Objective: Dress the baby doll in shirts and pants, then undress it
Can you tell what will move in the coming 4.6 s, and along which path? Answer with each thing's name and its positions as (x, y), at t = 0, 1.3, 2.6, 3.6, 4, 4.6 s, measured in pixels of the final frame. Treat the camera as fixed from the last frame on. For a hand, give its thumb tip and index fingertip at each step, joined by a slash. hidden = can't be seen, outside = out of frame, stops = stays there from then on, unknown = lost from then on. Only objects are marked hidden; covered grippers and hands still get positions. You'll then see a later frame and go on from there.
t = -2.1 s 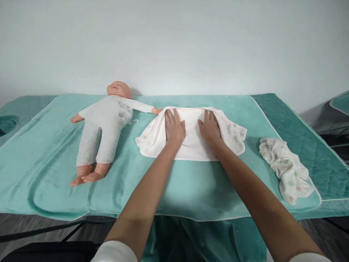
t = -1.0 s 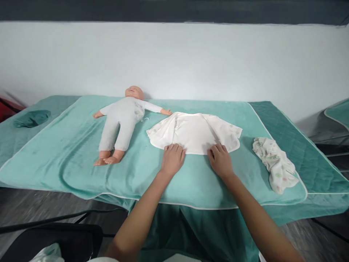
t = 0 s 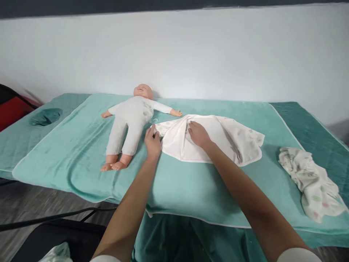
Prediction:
left hand: (157, 132)/(156, 124) (152, 128)/(152, 123) (161, 128)/(162, 124) (169, 136)/(165, 141) (170, 135)/(168, 136) (170, 135)/(168, 136)
right hand: (190, 129)/(188, 125) (175, 161)/(179, 145) (227, 134)/(227, 125) (188, 124)/(189, 117) (181, 129)/(181, 122) (183, 122)/(179, 121)

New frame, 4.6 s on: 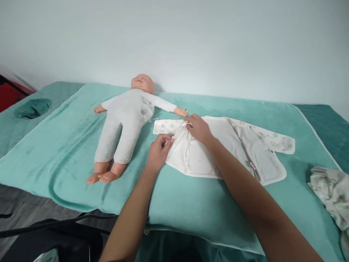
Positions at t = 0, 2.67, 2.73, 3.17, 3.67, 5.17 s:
baby doll: (128, 114) (228, 143) (227, 142) (225, 143) (235, 147) (237, 145)
white patterned baby shirt: (218, 148) (216, 148) (216, 148) (209, 147) hidden (204, 151)
left hand: (172, 140)/(170, 141) (211, 133)/(211, 138) (205, 131)/(206, 139) (197, 135)/(199, 134) unknown
right hand: (189, 124)/(183, 121) (228, 104)/(236, 96) (226, 104)/(235, 92) (184, 126)/(185, 120) (186, 129)/(189, 124) (255, 123)/(254, 121)

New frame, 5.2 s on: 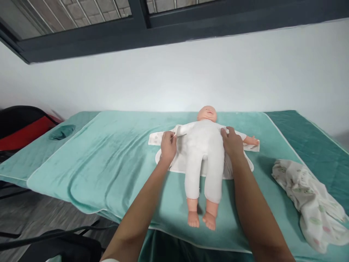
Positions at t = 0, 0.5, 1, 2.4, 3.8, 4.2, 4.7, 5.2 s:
baby doll: (206, 146) (198, 144) (203, 146) (190, 146) (193, 149) stops
white patterned baby shirt: (184, 153) (216, 152) (201, 151) (211, 148) (194, 143) stops
left hand: (175, 135)/(175, 136) (187, 119)/(185, 120) (196, 125)/(197, 128) (209, 127)/(214, 126) (171, 156)/(172, 151) (175, 166)/(176, 164) (170, 169)/(170, 171) (156, 146)/(151, 136)
right hand: (223, 129)/(225, 128) (210, 132)/(211, 125) (210, 134)/(210, 127) (240, 132)/(246, 136) (212, 149)/(209, 146) (211, 167)/(210, 160) (215, 173)/(216, 175) (245, 143)/(252, 142)

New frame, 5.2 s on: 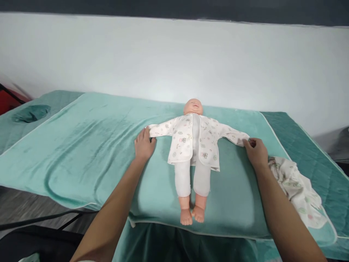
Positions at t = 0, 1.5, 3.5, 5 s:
white patterned baby shirt: (195, 139) (199, 146) stops
white patterned baby pants: (297, 188) (297, 188) (285, 180) hidden
left hand: (153, 137)/(148, 127) (145, 143)/(149, 135) (199, 222)/(204, 212) unknown
right hand: (243, 140)/(249, 139) (217, 162)/(214, 160) (299, 181)/(293, 174) unknown

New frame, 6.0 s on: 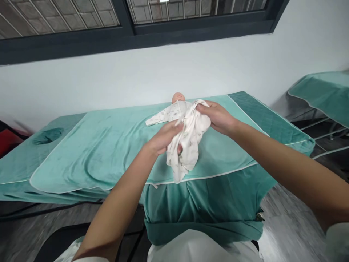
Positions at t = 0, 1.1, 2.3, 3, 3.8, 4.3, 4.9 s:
white patterned baby pants: (188, 140) (185, 140) (190, 154) (188, 136) (181, 133) stops
left hand: (188, 123)/(189, 132) (185, 125)/(188, 124) (197, 139)/(199, 139) (187, 121)/(188, 119) (180, 119)/(178, 121) (186, 121)/(185, 120) (184, 121)/(183, 122)
right hand: (195, 107)/(192, 112) (191, 132)/(187, 131) (200, 139)/(201, 142) (196, 120)/(196, 121) (185, 125)/(183, 121) (183, 114)/(186, 116) (182, 118)/(182, 118)

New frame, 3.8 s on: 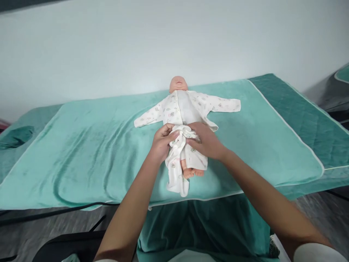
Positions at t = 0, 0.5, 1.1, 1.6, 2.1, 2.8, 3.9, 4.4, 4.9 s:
white patterned baby pants: (183, 153) (185, 154) (185, 151) (183, 156) (196, 176) (196, 179) (182, 156) (181, 160) (182, 150)
left hand: (181, 132)/(177, 132) (190, 138)/(189, 131) (187, 135)/(186, 131) (177, 135)/(178, 131) (184, 177)/(187, 171) (178, 184)/(178, 182) (162, 134)/(162, 133) (168, 152)/(169, 159) (164, 138)/(163, 141)
right hand: (188, 138)/(186, 131) (185, 125)/(190, 126) (184, 128)/(183, 126) (177, 134)/(179, 133) (187, 148)/(185, 149) (188, 158)/(187, 157) (185, 140)/(181, 137) (178, 155)/(175, 141) (182, 140)/(179, 140)

